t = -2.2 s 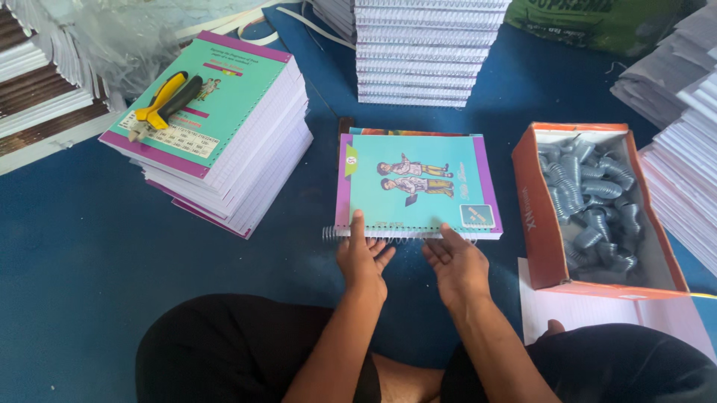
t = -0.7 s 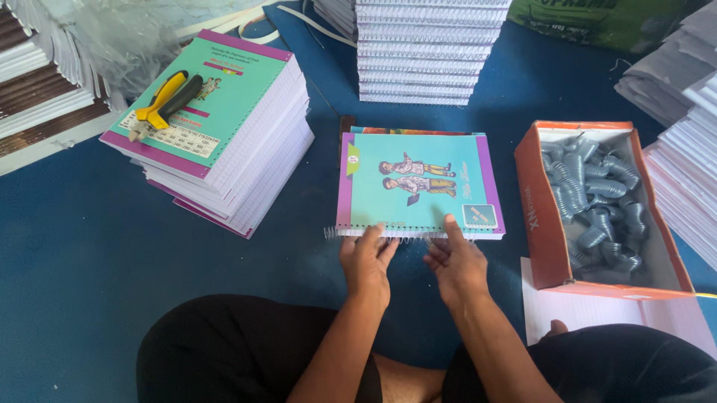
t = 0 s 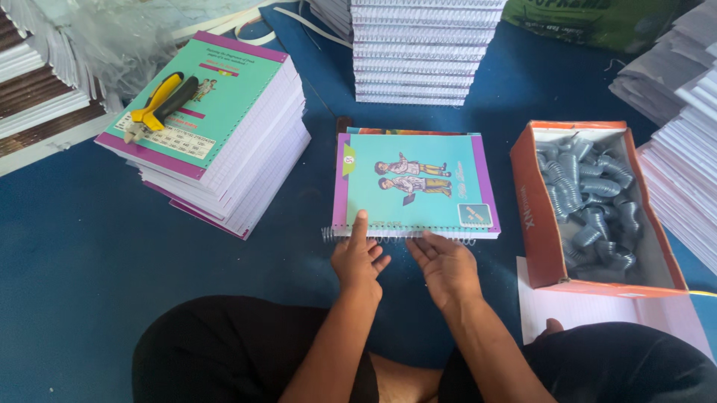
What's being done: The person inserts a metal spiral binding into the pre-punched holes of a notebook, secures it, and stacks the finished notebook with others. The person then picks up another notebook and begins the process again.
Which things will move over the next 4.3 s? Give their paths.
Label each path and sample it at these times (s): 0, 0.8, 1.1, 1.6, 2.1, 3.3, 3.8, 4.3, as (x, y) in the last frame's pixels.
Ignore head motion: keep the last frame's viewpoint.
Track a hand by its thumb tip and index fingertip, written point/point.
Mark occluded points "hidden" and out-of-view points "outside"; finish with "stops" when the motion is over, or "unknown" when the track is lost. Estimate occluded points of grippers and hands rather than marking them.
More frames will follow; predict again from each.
left hand: (362, 219)/(365, 236) (356, 221)/(365, 233) (355, 217)/(357, 234) (347, 222)/(356, 229) (351, 217)/(358, 236) (355, 223)/(362, 225) (386, 229)/(385, 226) (353, 221)/(362, 225)
right hand: (429, 229)/(428, 225) (443, 221)/(435, 234) (476, 229)/(459, 229) (479, 225)/(460, 225) (451, 226)/(441, 221) (459, 219)/(452, 234) (450, 223)/(443, 237) (487, 230)/(463, 227)

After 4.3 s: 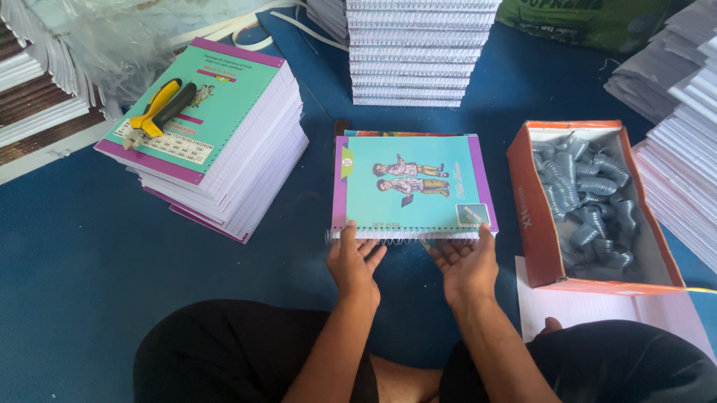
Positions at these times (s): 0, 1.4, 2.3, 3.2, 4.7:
left hand: (351, 222)/(360, 227) (350, 218)/(357, 235) (354, 216)/(358, 233) (366, 220)/(369, 235) (355, 228)/(355, 227)
right hand: (484, 230)/(460, 227) (479, 227)/(459, 230) (453, 224)/(445, 228) (426, 232)/(427, 227) (467, 226)/(457, 226)

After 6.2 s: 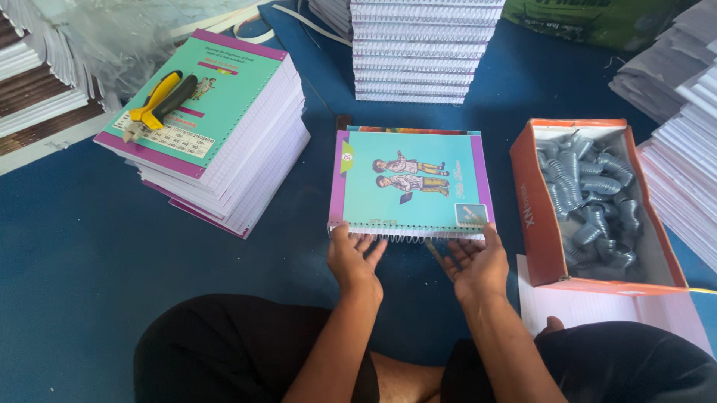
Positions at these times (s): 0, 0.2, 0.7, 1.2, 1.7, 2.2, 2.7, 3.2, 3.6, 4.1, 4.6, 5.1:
left hand: (342, 222)/(352, 223) (341, 226)/(350, 223) (342, 220)/(351, 218) (370, 220)/(373, 219) (396, 226)/(390, 221) (417, 238)/(413, 228) (371, 222)/(371, 216) (351, 217)/(359, 225) (348, 217)/(357, 223) (344, 218)/(354, 229) (348, 215)/(356, 234) (371, 217)/(377, 229)
right hand: (490, 226)/(467, 229) (486, 225)/(467, 233) (487, 223)/(468, 229) (464, 219)/(457, 233) (452, 220)/(443, 232) (456, 223)/(444, 230) (457, 224)/(452, 227) (467, 220)/(456, 232) (497, 228)/(477, 227) (497, 224)/(476, 224) (486, 221)/(471, 219) (494, 221)/(473, 224)

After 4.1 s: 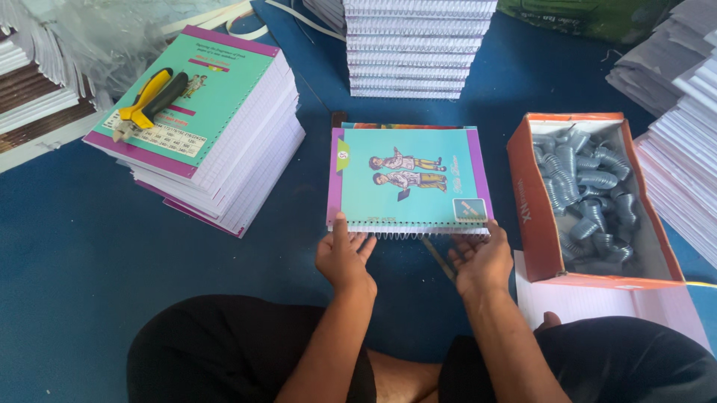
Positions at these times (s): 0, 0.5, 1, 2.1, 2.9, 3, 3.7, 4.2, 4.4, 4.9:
teal and purple notebook: (408, 179) (410, 178) (406, 177) (407, 178) (407, 177) (408, 177) (431, 200) (417, 222) (408, 227) (406, 224)
metal spiral binding coil: (409, 229) (412, 228) (409, 227) (410, 226) (410, 226) (411, 226) (433, 194) (423, 188) (413, 197) (409, 191)
left hand: (339, 215)/(350, 225) (343, 212)/(352, 231) (366, 213)/(373, 225) (354, 213)/(359, 224) (335, 218)/(330, 218) (325, 213)/(308, 206) (334, 203)/(325, 171) (333, 207)/(327, 189) (338, 216)/(329, 189) (343, 216)/(332, 194)
right hand: (494, 219)/(472, 220) (482, 216)/(467, 214) (490, 216)/(470, 220) (470, 222)/(463, 222) (485, 241)/(504, 213) (484, 235)/(497, 200) (515, 215)/(539, 180) (501, 218)/(511, 199) (475, 226)/(488, 195) (467, 215)/(478, 197)

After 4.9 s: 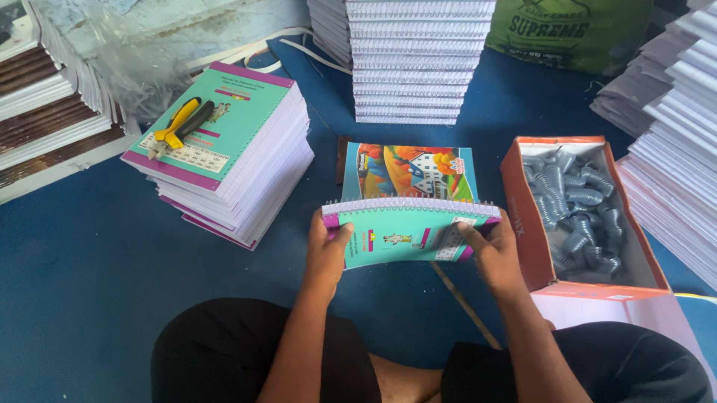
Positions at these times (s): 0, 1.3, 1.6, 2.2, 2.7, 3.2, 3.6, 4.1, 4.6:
left hand: (351, 225)/(341, 206) (488, 219)/(496, 184) (490, 217)/(491, 191) (486, 212)/(486, 201) (480, 213)/(481, 202) (482, 214)/(486, 207) (482, 214)/(486, 197) (485, 212)/(487, 199) (485, 215)/(490, 193)
right hand: (462, 224)/(472, 208) (475, 229)/(471, 196) (487, 230)/(483, 194) (502, 213)/(491, 214) (495, 213)/(486, 214) (498, 209)/(487, 209) (502, 206)/(488, 204) stops

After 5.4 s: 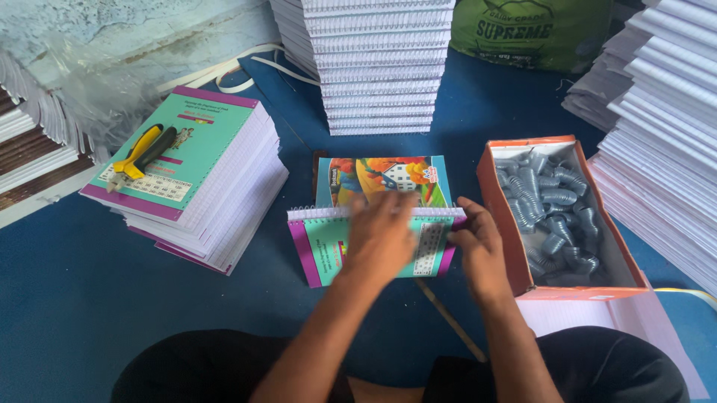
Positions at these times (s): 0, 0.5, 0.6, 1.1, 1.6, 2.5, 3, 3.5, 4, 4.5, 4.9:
teal and purple notebook: (376, 245) (381, 245) (385, 242) (391, 245) (390, 243) (350, 253) (291, 248) (314, 221) (363, 243) (378, 249) (378, 249)
metal spiral binding coil: (376, 212) (383, 212) (387, 211) (393, 216) (392, 214) (350, 238) (291, 244) (314, 182) (361, 218) (378, 228) (379, 220)
left hand: (411, 230)/(414, 191) (317, 234)/(307, 217) (319, 234)/(308, 218) (331, 248)/(322, 233) (319, 249)/(291, 224) (343, 204)/(286, 209) (305, 214)/(235, 172) (313, 211)/(315, 123) (357, 232)/(368, 195) (352, 236)/(355, 206) (322, 234)/(308, 209)
right hand: (454, 232)/(457, 200) (440, 230)/(449, 215) (446, 229)/(455, 218) (441, 244)/(450, 225) (440, 246)/(448, 232) (389, 286)/(404, 271) (371, 343)/(352, 288) (407, 253)/(408, 238) (419, 248)/(424, 227) (433, 253)/(440, 226) (438, 240)/(446, 210)

